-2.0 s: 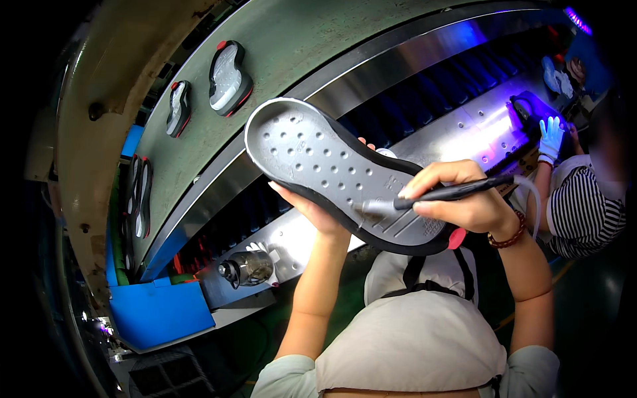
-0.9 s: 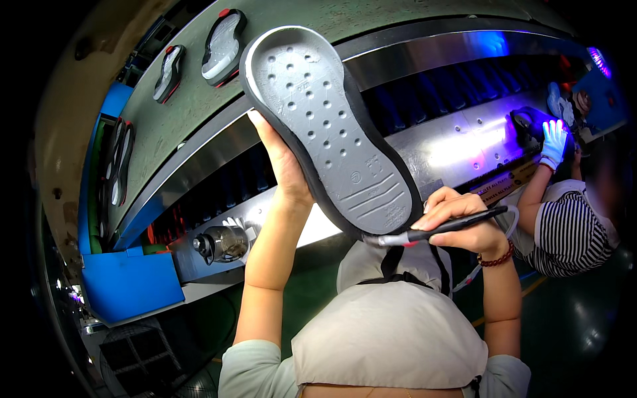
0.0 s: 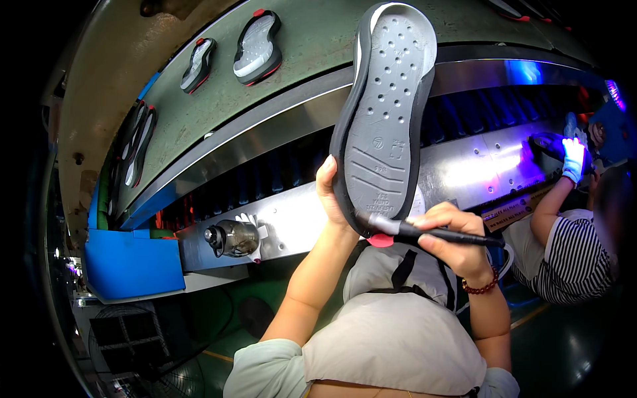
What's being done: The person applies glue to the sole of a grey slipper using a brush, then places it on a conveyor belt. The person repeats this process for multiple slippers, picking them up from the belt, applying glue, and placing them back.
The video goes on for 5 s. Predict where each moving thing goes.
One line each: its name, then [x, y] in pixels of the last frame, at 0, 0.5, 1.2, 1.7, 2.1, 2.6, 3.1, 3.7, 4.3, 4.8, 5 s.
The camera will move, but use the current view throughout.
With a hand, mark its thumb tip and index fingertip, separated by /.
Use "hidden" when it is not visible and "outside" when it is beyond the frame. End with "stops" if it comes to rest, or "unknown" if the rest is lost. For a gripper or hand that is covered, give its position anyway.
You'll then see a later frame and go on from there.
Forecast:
black glue brush with tube: [430, 233] [429, 238] [443, 236] [463, 280] [472, 252] [489, 267] [463, 189] [441, 263] [448, 222] [457, 218] [470, 227]
grey slipper sole with black rim and red tip: [384, 127] [390, 116] [434, 139] [443, 221] [430, 225] [400, 206] [410, 211] [386, 208] [396, 197] [359, 161] [352, 155]
left hand: [323, 158]/[360, 137] [307, 152]/[353, 125] [344, 143]/[389, 139] [417, 189]/[436, 199] [403, 198]/[424, 202] [344, 164]/[387, 169] [361, 171]/[433, 178] [340, 173]/[406, 172] [340, 170]/[400, 161] [290, 157]/[367, 105] [279, 153]/[358, 97]
right hand: [425, 237]/[422, 225] [422, 241]/[420, 226] [429, 259]/[427, 246] [445, 285]/[439, 277] [461, 265]/[453, 256] [473, 280]/[469, 268] [453, 189]/[451, 177] [426, 264]/[424, 253] [432, 230]/[427, 216] [441, 235]/[439, 220] [449, 247]/[448, 234]

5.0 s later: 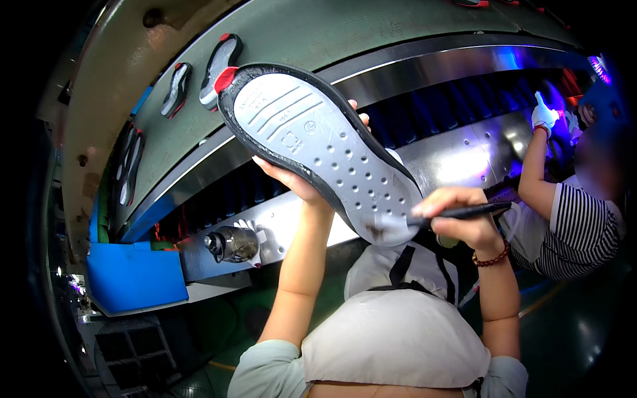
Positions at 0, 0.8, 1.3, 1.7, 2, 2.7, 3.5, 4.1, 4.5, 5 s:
black glue brush with tube: [448, 214] [434, 217] [424, 230] [431, 244] [443, 244] [466, 240] [420, 220] [399, 234] [418, 199] [432, 195]
grey slipper sole with black rim and red tip: [323, 154] [337, 143] [397, 141] [406, 198] [396, 221] [372, 224] [390, 208] [370, 195] [374, 197] [337, 203]
left hand: [254, 159]/[324, 98] [280, 153]/[349, 119] [346, 178]/[384, 156] [384, 188]/[402, 193] [381, 200]/[396, 210] [343, 196]/[367, 210] [349, 196]/[376, 202] [342, 190]/[369, 195] [346, 193]/[378, 199] [320, 205]/[340, 199]
right hand: [429, 235]/[426, 222] [436, 227]/[431, 212] [418, 253]/[410, 241] [425, 259]/[413, 252] [438, 258]/[428, 251] [456, 249]/[448, 241] [422, 223]/[414, 215] [394, 229]/[387, 223] [411, 195]/[411, 188] [431, 190]/[427, 185]

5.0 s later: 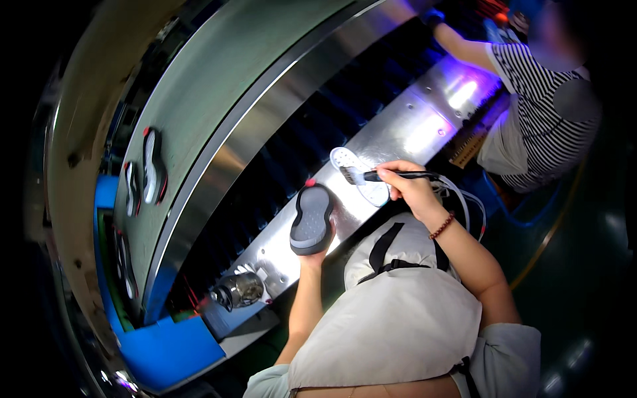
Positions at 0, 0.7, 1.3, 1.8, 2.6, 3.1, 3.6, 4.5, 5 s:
black glue brush with tube: [386, 175] [422, 167] [444, 189] [439, 180] [401, 166] [403, 154] [334, 175] [372, 238] [332, 189]
grey slipper sole with black rim and red tip: [312, 218] [286, 193] hidden hidden [195, 61] stops
grey slipper sole with black rim and red tip: outside outside outside outside [248, 114] [290, 219] [290, 231] [283, 211] [291, 206]
left hand: [298, 225]/[314, 213] [233, 262]/[267, 231] [199, 52]/[226, 41] [330, 0]/outside [254, 184]/[256, 158] [305, 260]/[304, 213] [254, 224]/[292, 178] [250, 208]/[287, 170] [247, 201]/[291, 154]
right hand: [383, 171]/[377, 168] [417, 161]/[414, 159] [438, 184]/[434, 182] [433, 176]/[428, 173] [395, 170]/[394, 162] [403, 157]/[400, 148] [335, 179]/[326, 170] [365, 243]/[357, 236] [329, 203]/[319, 195]

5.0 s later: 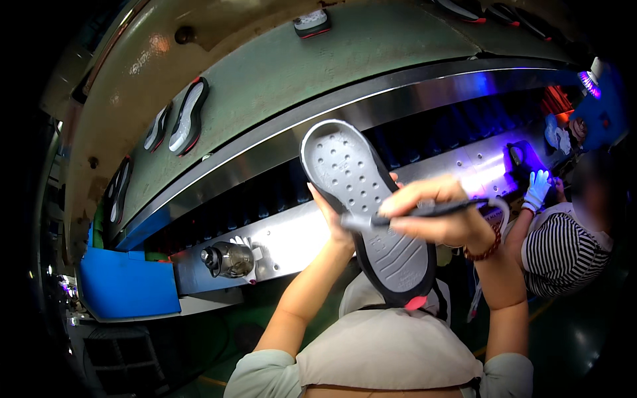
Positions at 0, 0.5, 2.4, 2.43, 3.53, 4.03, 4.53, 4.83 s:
black glue brush with tube: [408, 215] [412, 222] [409, 259] [407, 258] [451, 275] [457, 248] [443, 225] [435, 199]
grey slipper sole with black rim and red tip: [368, 214] [347, 189] [368, 149] [368, 148] [415, 241] [401, 233] [382, 217] [397, 218]
left hand: [307, 185]/[366, 162] [278, 183]/[342, 139] [324, 207]/[355, 183] [324, 207]/[355, 182] [383, 228]/[403, 229] [352, 226]/[373, 222] [341, 194]/[394, 195] [356, 200]/[405, 201]
right hand: [400, 225]/[393, 215] [403, 234]/[395, 221] [408, 256]/[403, 244] [411, 255]/[406, 243] [440, 286]/[431, 281] [448, 263]/[440, 255] [435, 231]/[432, 219] [423, 202]/[422, 192]

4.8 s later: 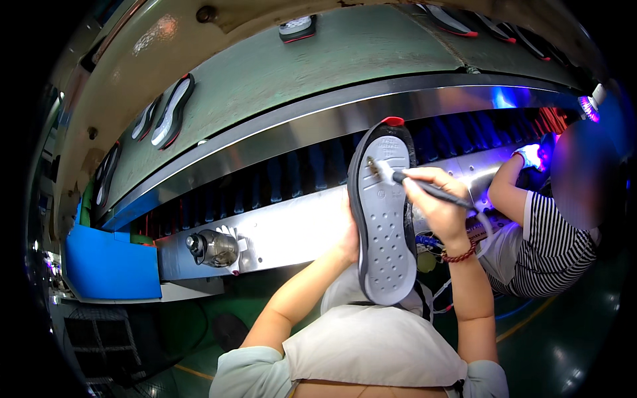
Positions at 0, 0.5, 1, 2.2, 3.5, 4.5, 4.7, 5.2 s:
black glue brush with tube: [420, 185] [426, 196] [416, 241] [416, 216] [448, 220] [467, 210] [440, 199] [411, 211]
grey slipper sole with black rim and red tip: [383, 211] [375, 204] [353, 176] [359, 133] [387, 218] [365, 223] [376, 204] [376, 205]
left hand: [339, 186]/[392, 191] [324, 182]/[389, 184] [299, 171]/[364, 152] [298, 168]/[353, 150] [352, 197]/[361, 206] [299, 199]/[314, 205] [329, 195]/[347, 202] [341, 198]/[362, 203]
right hand: [408, 188]/[407, 177] [413, 206]/[411, 193] [408, 250]/[402, 239] [417, 230]/[412, 215] [441, 240]/[432, 232] [459, 220]/[449, 212] [435, 216]/[423, 201] [404, 206]/[406, 198]

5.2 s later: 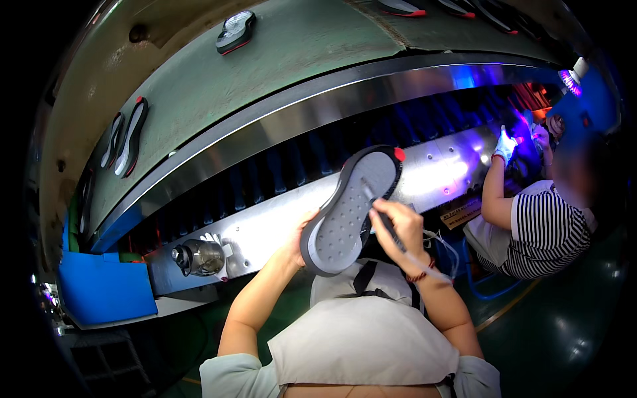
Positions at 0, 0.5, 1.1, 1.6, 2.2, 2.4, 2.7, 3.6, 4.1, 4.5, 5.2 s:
black glue brush with tube: [385, 219] [400, 202] [440, 235] [432, 237] [431, 240] [442, 251] [435, 247] [423, 220] [431, 189] [361, 157] [371, 241]
grey slipper sole with black rim and red tip: [350, 210] [345, 209] [324, 89] [336, 22] [313, 18] stops
grey slipper sole with black rim and red tip: [400, 7] [400, 7] [400, 7] [400, 7] [397, 5] [400, 5] [439, 24] [424, 87] [334, 177] [335, 199] [311, 198]
left hand: [312, 207]/[335, 209] [303, 210]/[330, 211] [284, 93]/[334, 88] [368, 43]/[308, 24] [395, 23]/outside [396, 17]/[394, 3] [428, 24]/[426, 17] [387, 129]/[391, 107] [279, 168]/[346, 154] [277, 188]/[330, 169] [263, 193]/[307, 173]
right hand: [378, 214]/[379, 206] [385, 203]/[385, 196] [439, 230]/[438, 225] [428, 235]/[427, 230] [429, 237]/[426, 231] [438, 245]/[436, 240] [431, 243]/[429, 239] [416, 222]/[415, 214] [426, 189]/[425, 182] [359, 160]/[355, 153] [359, 243]/[355, 234]

